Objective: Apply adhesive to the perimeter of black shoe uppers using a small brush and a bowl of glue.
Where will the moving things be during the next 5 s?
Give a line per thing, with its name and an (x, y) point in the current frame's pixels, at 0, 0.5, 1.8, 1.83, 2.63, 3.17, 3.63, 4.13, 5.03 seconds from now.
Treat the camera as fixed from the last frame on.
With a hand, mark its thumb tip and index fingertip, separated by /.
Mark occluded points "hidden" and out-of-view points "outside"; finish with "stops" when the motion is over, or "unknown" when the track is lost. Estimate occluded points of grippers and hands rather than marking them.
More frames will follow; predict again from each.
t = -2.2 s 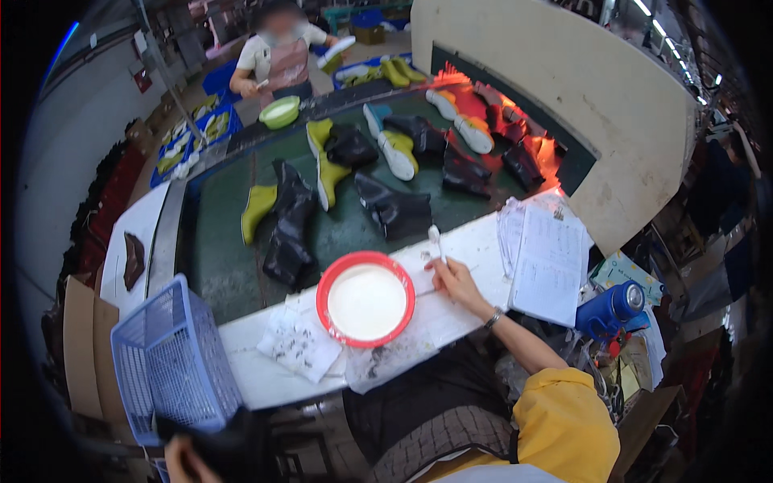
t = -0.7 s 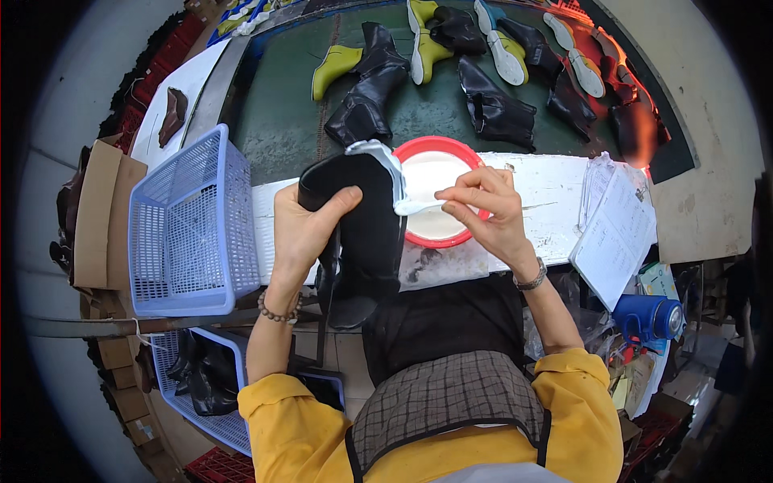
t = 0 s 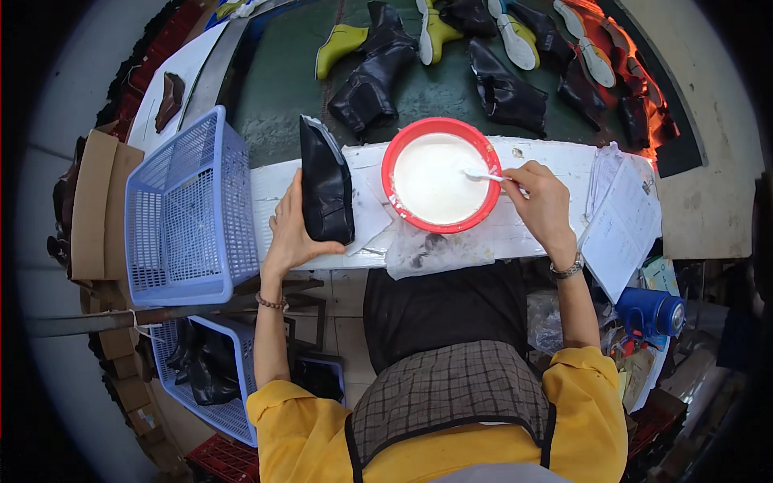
small white glue brush: (493, 178) (469, 179) (488, 167) (488, 165) (435, 174) (389, 174) (527, 146) (540, 140) (526, 138)
black shoe upper: (326, 184) (324, 172) (319, 205) (325, 206) (376, 237) (411, 250) (291, 120) (310, 64) (310, 64)
left hand: (342, 246)/(296, 171) (314, 233)/(297, 175) (295, 259)/(299, 216) (293, 267)/(302, 222) (319, 290)/(347, 244) (350, 297)/(381, 256) (291, 153)/(288, 133) (301, 92)/(297, 76) (159, 400)/(156, 397)
right hand: (507, 183)/(507, 176) (488, 187)/(488, 176) (504, 169)/(503, 159) (501, 169)/(500, 158) (461, 173)/(457, 160) (414, 173)/(409, 165) (529, 161)/(519, 163) (538, 159)/(530, 160) (530, 155)/(522, 156)

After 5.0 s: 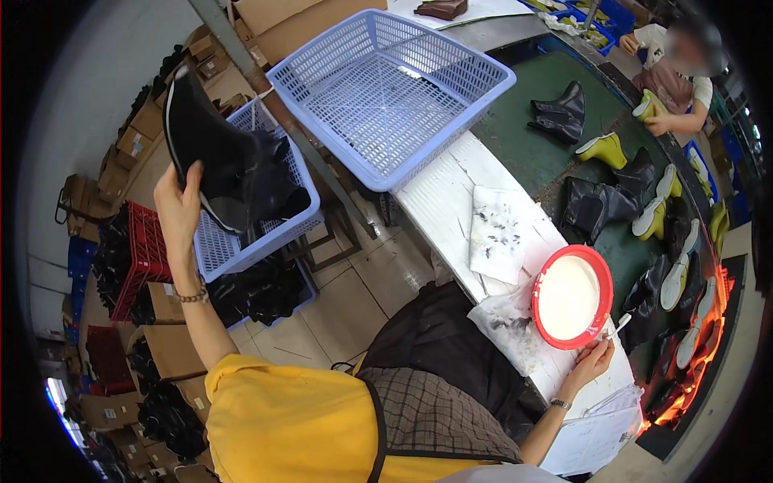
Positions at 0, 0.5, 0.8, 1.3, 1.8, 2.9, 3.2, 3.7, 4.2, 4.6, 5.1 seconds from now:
small white glue brush: (616, 328) (617, 326) (615, 333) (609, 345) (586, 330) (561, 305) (584, 333) (592, 326) (572, 310) stops
black shoe upper: hidden hidden (286, 194) (238, 193) (492, 223) (525, 244) (510, 221) (515, 211) (548, 239) (576, 221) (571, 218)
black shoe upper: (211, 151) (212, 164) (230, 176) hidden hidden hidden hidden hidden hidden hidden hidden
left hand: (194, 164)/(193, 158) (184, 173)/(180, 164) (279, 205)/(290, 178) (194, 159)/(197, 154) (512, 199)/(510, 176) (554, 213)/(550, 198) (499, 236)/(519, 168) (458, 229)/(504, 201) (481, 256)/(531, 235) (518, 249)/(559, 231) (517, 218)/(557, 208)
right hand: (607, 340)/(601, 334) (606, 338)/(603, 330) (605, 342)/(601, 335) (606, 356)/(609, 351) (588, 338)/(592, 339) (570, 321)/(577, 314) (587, 343)/(590, 343) (592, 339)/(597, 336) (582, 322)/(589, 315) (576, 325)/(586, 318) (577, 332)/(578, 328)

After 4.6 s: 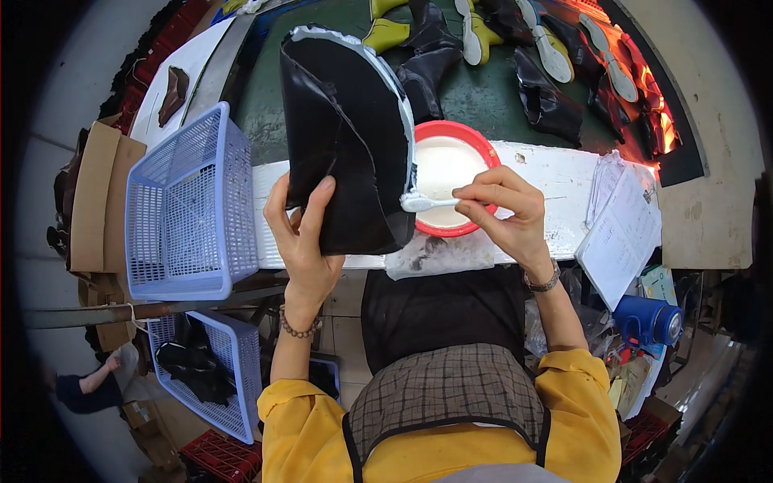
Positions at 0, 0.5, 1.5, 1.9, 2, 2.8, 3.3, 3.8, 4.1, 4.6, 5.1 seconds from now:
small white glue brush: (440, 203) (455, 196) (454, 188) (435, 187) (428, 184) (462, 184) (527, 150) (531, 153) (526, 146) stops
black shoe upper: (348, 145) (358, 140) (382, 241) (421, 261) (427, 266) (365, 223) (306, 65) (318, 46) (307, 95) (283, 99) (347, 90)
left hand: (341, 216)/(331, 178) (321, 195)/(325, 157) (319, 251)/(320, 219) (349, 276)/(367, 244) (354, 277)/(373, 250) (321, 265)/(329, 253) (321, 112)/(316, 111) (338, 93)/(336, 92) (328, 127)/(331, 120) (310, 123)/(312, 115) (201, 239)/(180, 222)
right hand: (461, 205)/(460, 191) (476, 203)/(475, 198) (481, 189)/(479, 179) (458, 185)/(457, 174) (453, 182)/(451, 171) (478, 181)/(477, 170) (531, 167)/(524, 169) (532, 169)/(526, 174) (525, 162)/(519, 165) stops

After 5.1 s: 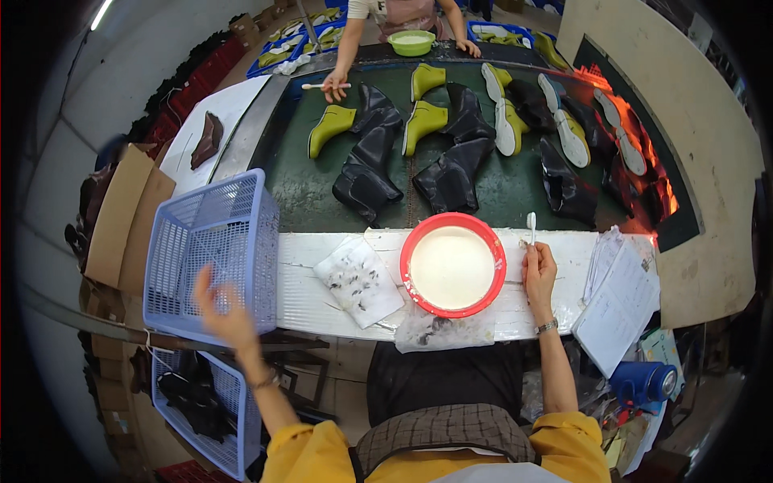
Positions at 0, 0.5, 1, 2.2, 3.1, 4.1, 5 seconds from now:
small white glue brush: (531, 232) (524, 232) (527, 232) (486, 265) (481, 264) (460, 279) (443, 318)
black shoe upper: hidden (187, 390) (177, 424) (352, 315) (354, 277) (389, 280) (381, 223)
left hand: (226, 292)/(208, 273) (200, 401)/(179, 395) (135, 449)/(127, 446) (348, 292)/(349, 273) (343, 256)/(334, 240) (372, 334)/(335, 298) (382, 280)/(340, 262)
right hand: (530, 247)/(525, 250) (524, 249)/(521, 250) (526, 249)/(522, 249) (499, 269)/(499, 261) (492, 272)/(494, 266) (478, 282)/(478, 276) (461, 321)/(462, 310)

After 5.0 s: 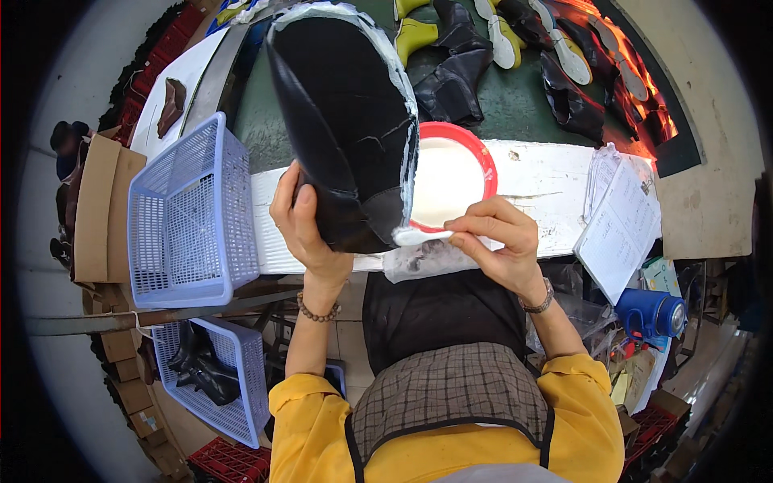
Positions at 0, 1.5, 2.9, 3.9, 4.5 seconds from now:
small white glue brush: (432, 235) (448, 196) (525, 139) stops
black shoe upper: (347, 127) (365, 247) (315, 146) (287, 76) (287, 76)
black shoe upper: hidden hidden hidden (182, 382) (204, 374)
left hand: (359, 198)/(304, 178) (316, 265)/(316, 229) (303, 211)/(322, 196) (215, 274)/(219, 269) (203, 387)/(194, 390)
right hand: (454, 239)/(453, 225) (471, 200)/(467, 188) (520, 143)/(512, 145) (532, 157)/(525, 158) (527, 160)/(520, 161)

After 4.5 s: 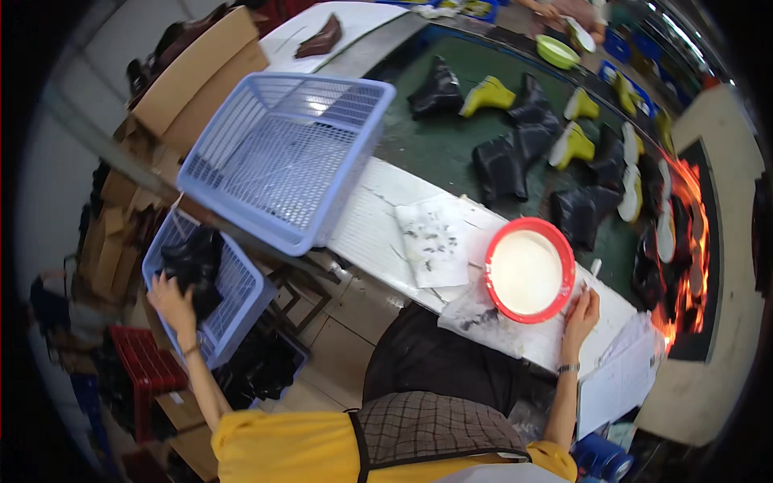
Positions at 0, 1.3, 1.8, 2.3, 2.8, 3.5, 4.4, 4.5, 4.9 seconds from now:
small white glue brush: (592, 275) (573, 298) (558, 293) (540, 303) (521, 307) (563, 298) (537, 279) (532, 292) (514, 308)
black shoe upper: (193, 280) (444, 294) (494, 359) (476, 338) (503, 288) (435, 216) (512, 240) (523, 233) (538, 215)
left hand: (184, 290)/(173, 286) (471, 255)/(469, 267) (495, 357)/(521, 324) (483, 323)/(484, 309) (488, 251)/(486, 242) (390, 272)/(413, 194) (448, 293)/(466, 222) (456, 281)/(474, 213) (471, 253)/(489, 200)
right hand: (585, 290)/(579, 287) (566, 314)/(576, 304) (539, 321)/(556, 297) (552, 315)/(557, 301) (529, 318)/(534, 305) (568, 309)/(570, 306) (546, 292)/(553, 284) (541, 302)/(549, 293) (525, 319)/(533, 309)

